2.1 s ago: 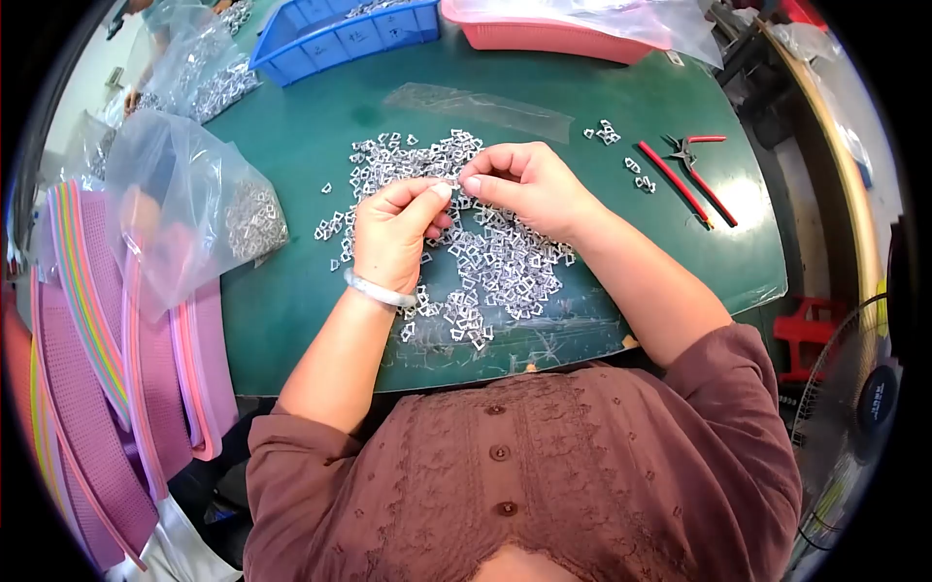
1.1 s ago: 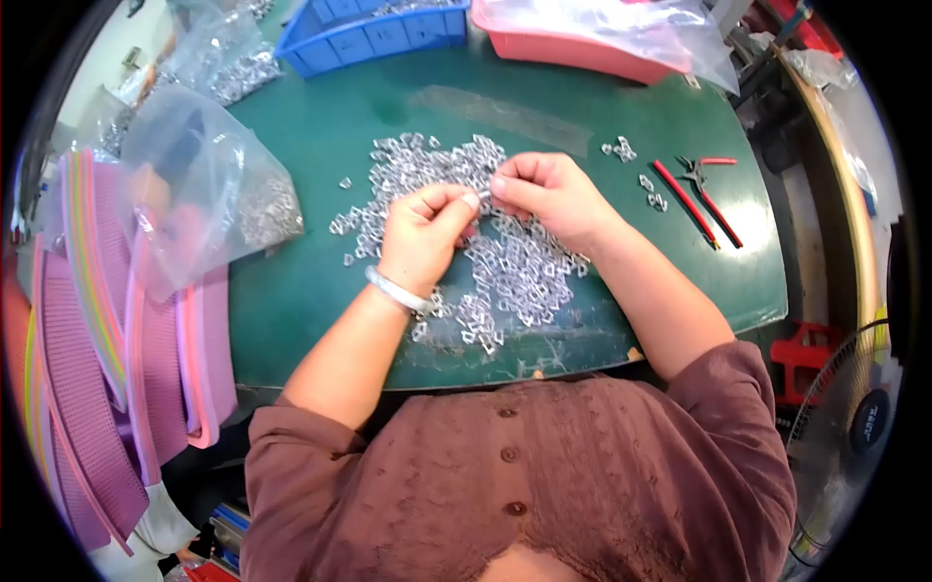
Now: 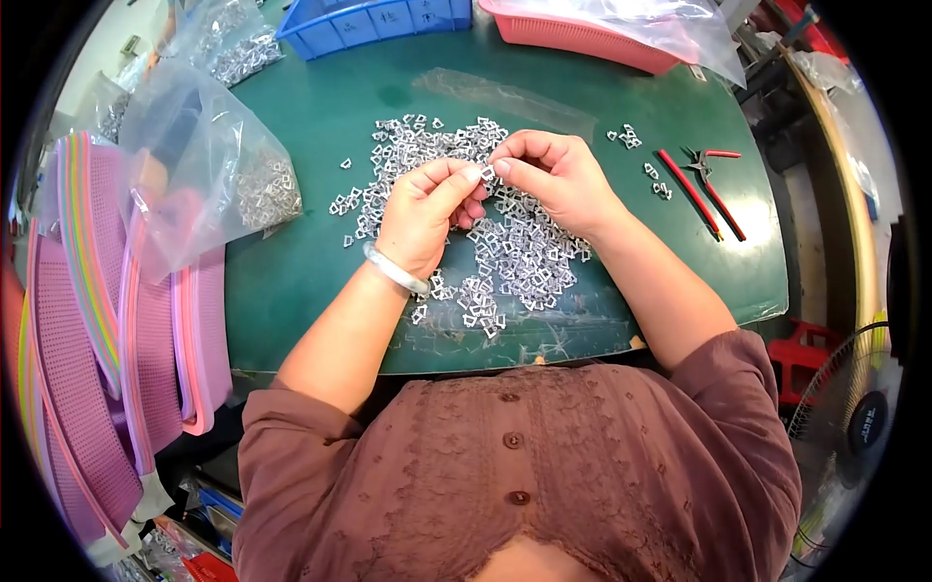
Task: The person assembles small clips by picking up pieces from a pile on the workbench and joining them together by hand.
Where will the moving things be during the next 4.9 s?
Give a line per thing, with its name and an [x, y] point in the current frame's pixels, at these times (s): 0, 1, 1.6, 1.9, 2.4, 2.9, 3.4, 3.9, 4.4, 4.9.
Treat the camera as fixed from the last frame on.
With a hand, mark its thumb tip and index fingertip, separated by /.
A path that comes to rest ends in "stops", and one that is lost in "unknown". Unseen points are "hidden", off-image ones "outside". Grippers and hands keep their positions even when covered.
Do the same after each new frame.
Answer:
small silver metal clip: [488, 172] [488, 181] [482, 164] [484, 166] [489, 169] [489, 172] [456, 181] hidden hidden hidden
left hand: [472, 172]/[481, 177] [482, 183]/[488, 187] [470, 170]/[479, 172] [474, 175]/[483, 172] [480, 179]/[489, 175] [475, 180]/[489, 168] [444, 170]/[458, 159] [482, 187]/[490, 188] [477, 178]/[484, 186] [476, 177]/[485, 188]
right hand: [501, 165]/[493, 164] [498, 174]/[495, 175] [497, 165]/[492, 172] [497, 164]/[493, 171] [499, 166]/[496, 171] [500, 165]/[494, 164] [520, 194]/[512, 185] [513, 187]/[514, 184] [502, 174]/[499, 184] [499, 174]/[497, 182]

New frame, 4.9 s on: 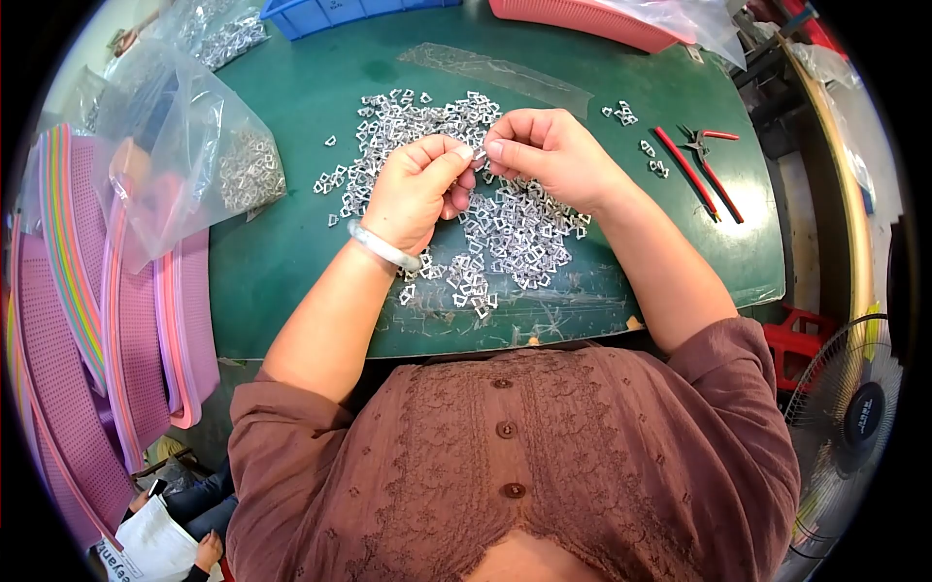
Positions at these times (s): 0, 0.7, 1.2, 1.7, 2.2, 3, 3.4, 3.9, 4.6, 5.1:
small silver metal clip: hidden hidden hidden hidden [484, 178] [483, 158] [480, 154] [483, 152] hidden hidden
handful of assembled silver clips: hidden hidden [446, 162] [442, 170] [443, 176] hidden hidden hidden [445, 162] [455, 191]
left hand: [466, 150]/[475, 160] [467, 150]/[470, 149] [434, 144]/[453, 134] [450, 148]/[462, 142] [455, 150]/[464, 146] [473, 162]/[478, 167] [467, 153]/[472, 165] [472, 152]/[474, 150] [436, 144]/[453, 132] [467, 154]/[482, 166]
right hand: [490, 146]/[488, 154] [494, 149]/[483, 142] [504, 168]/[493, 156] [494, 176]/[495, 173] [497, 172]/[494, 168] [498, 151]/[493, 148] [496, 138]/[486, 144] [495, 145]/[487, 148] [506, 168]/[498, 159] [495, 155]/[491, 146]

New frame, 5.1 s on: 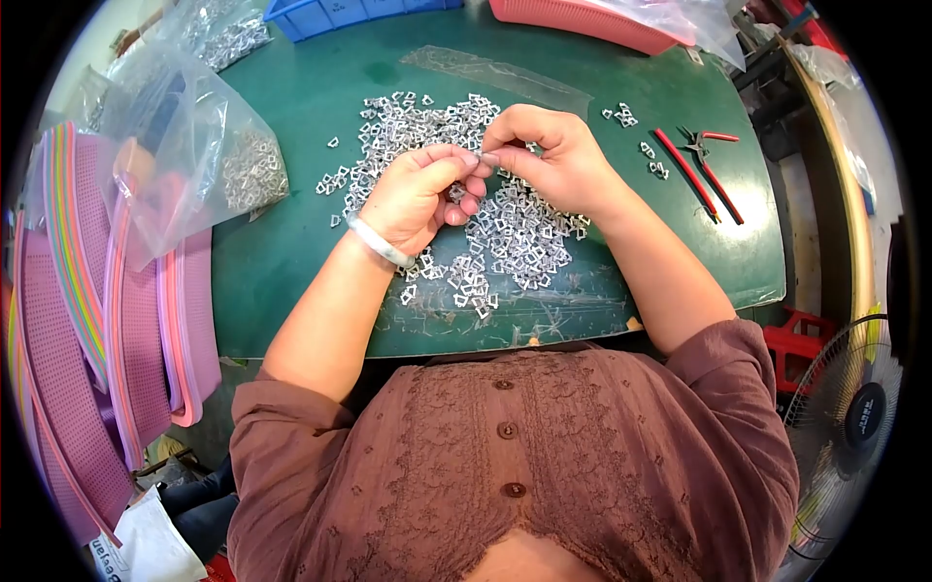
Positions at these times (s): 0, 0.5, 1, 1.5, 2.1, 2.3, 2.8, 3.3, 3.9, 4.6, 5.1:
handful of assembled silver clips: [456, 192] [447, 185] hidden hidden hidden hidden [442, 171] [449, 189] hidden hidden hidden
left hand: [468, 155]/[483, 167] [460, 149]/[468, 160] [464, 148]/[475, 151] [466, 153]/[472, 162] [468, 150]/[473, 153] [463, 148]/[469, 152] [439, 144]/[458, 139] [467, 154]/[480, 161] [468, 150]/[475, 156] stops
right hand: [495, 156]/[491, 148] [498, 159]/[493, 152] [496, 144]/[489, 146] [494, 148]/[489, 155] [496, 151]/[484, 150] [500, 143]/[486, 141] [511, 163]/[504, 157] [495, 151]/[491, 133] [492, 153]/[486, 128] [493, 146]/[489, 150] [492, 151]/[483, 146]

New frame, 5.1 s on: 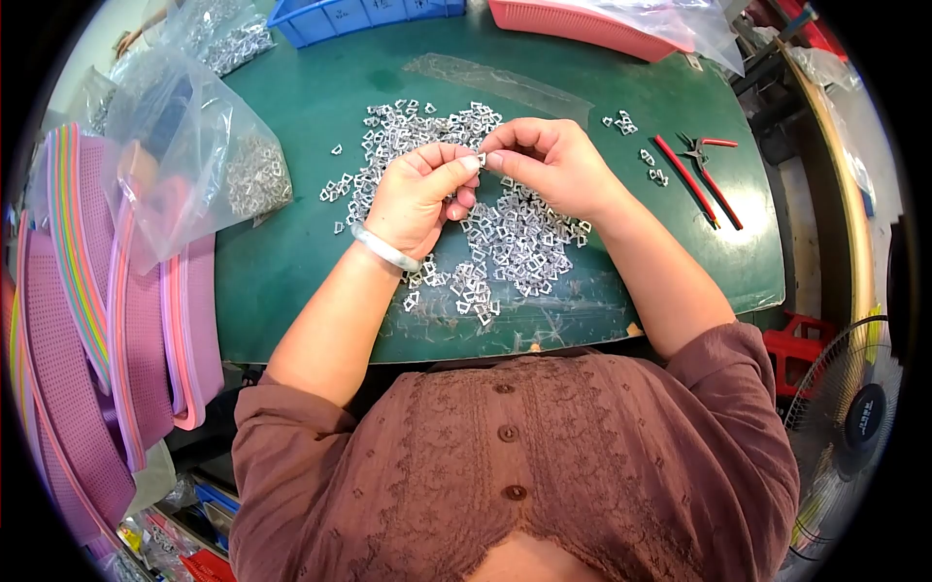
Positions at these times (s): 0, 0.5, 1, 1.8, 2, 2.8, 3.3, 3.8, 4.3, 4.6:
small silver metal clip: [481, 160] [483, 159] [462, 155] hidden hidden hidden hidden hidden hidden hidden
small silver metal clip: hidden hidden hidden [488, 161] [485, 159] [484, 157] [484, 160] [464, 156] hidden hidden
left hand: [470, 157]/[476, 162] [467, 157]/[475, 156] [455, 153]/[457, 155] [481, 170]/[482, 173] [474, 162]/[476, 163] [474, 158]/[478, 164] [474, 162]/[479, 158] [455, 155]/[462, 152] [450, 157]/[467, 149] [469, 163]/[480, 169]
right hand: [494, 160]/[485, 155] [495, 152]/[488, 153] [500, 152]/[497, 150] [498, 151]/[487, 147] [499, 141]/[492, 155] [495, 151]/[492, 158] [495, 159]/[487, 151] [513, 167]/[504, 158] [523, 198]/[513, 191] [513, 180]/[507, 174]

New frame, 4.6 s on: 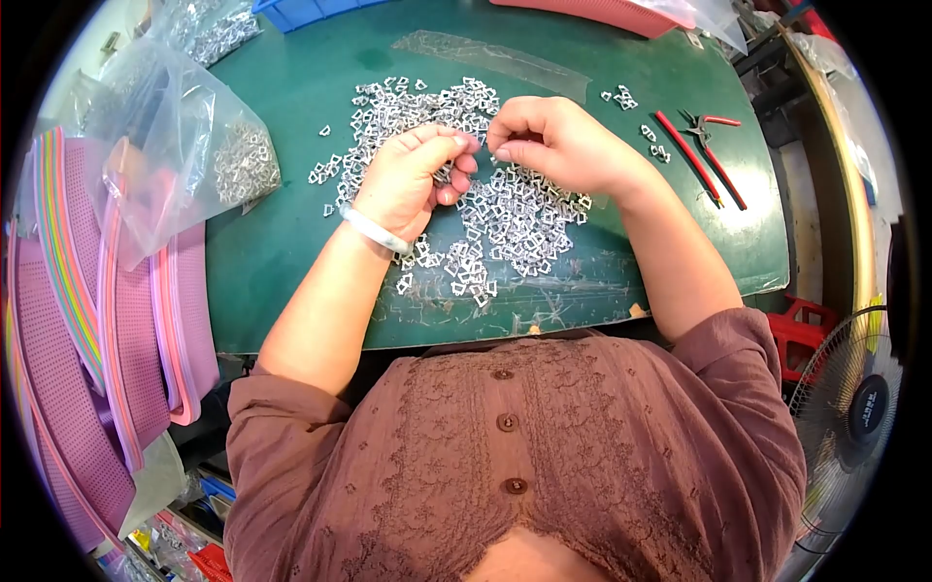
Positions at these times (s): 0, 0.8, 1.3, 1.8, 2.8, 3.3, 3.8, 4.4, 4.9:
small silver metal clip: [494, 157] [481, 136] [478, 136] [476, 135] [479, 136] hidden hidden hidden hidden
left hand: [460, 138]/[473, 144] [467, 136]/[477, 148] [464, 135]/[472, 145] [464, 135]/[470, 142] [466, 136]/[471, 136] [437, 133]/[453, 123] [464, 145]/[476, 143] [466, 135]/[479, 141] [461, 135]/[475, 144]
right hand: [508, 155]/[501, 148] [495, 130]/[484, 129] [491, 136]/[486, 136] [494, 128]/[484, 130] [492, 133]/[479, 125] [512, 163]/[497, 159] [493, 132]/[484, 130] stops

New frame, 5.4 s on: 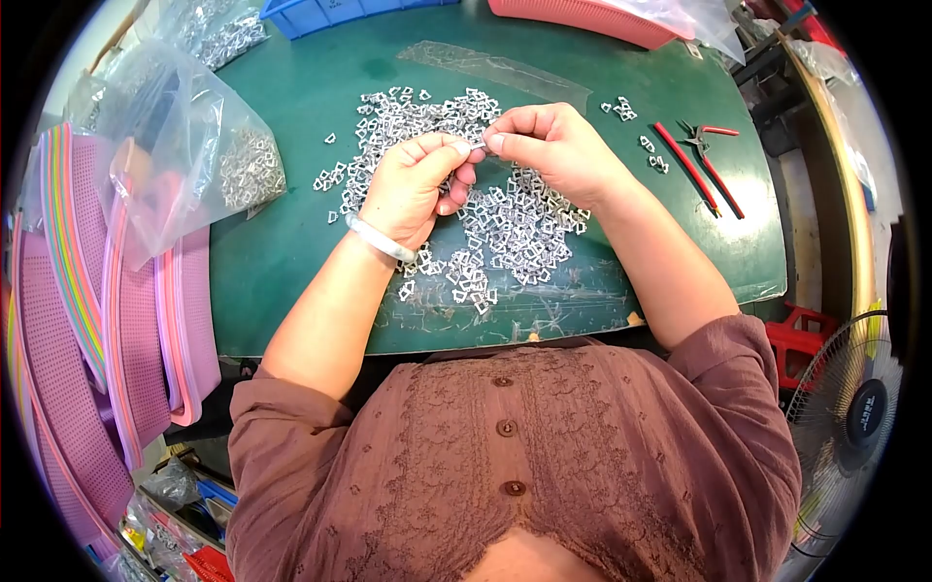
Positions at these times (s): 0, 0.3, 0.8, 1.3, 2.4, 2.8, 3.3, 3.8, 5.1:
handful of assembled silver clips: [445, 185] [445, 185] [441, 175] [436, 165] hidden hidden hidden [451, 187] [442, 174]
right hand: [491, 141]/[482, 143] [492, 140]/[484, 143] [494, 144]/[484, 139] [512, 186]/[505, 179] [497, 153]/[506, 143] [496, 148]/[491, 140] [493, 141]/[488, 144] [494, 139]/[487, 143] [502, 174]/[501, 164]

